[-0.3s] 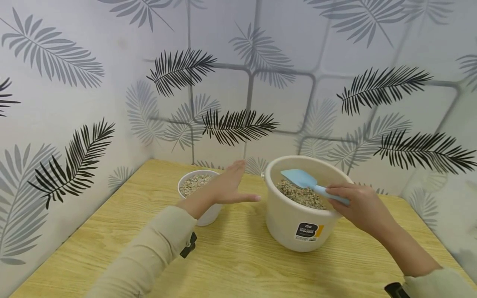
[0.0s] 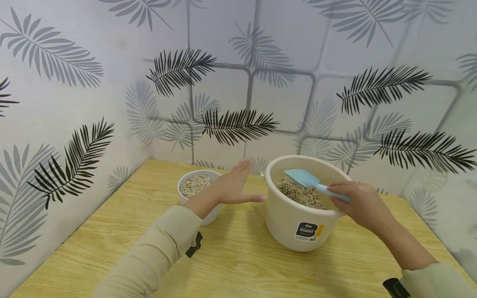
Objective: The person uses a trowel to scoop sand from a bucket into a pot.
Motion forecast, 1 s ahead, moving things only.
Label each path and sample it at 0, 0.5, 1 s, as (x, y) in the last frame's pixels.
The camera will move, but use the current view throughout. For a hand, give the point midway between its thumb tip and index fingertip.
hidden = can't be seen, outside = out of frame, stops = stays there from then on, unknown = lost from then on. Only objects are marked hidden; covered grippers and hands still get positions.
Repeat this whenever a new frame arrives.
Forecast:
left hand: (258, 176) (268, 177) (274, 178)

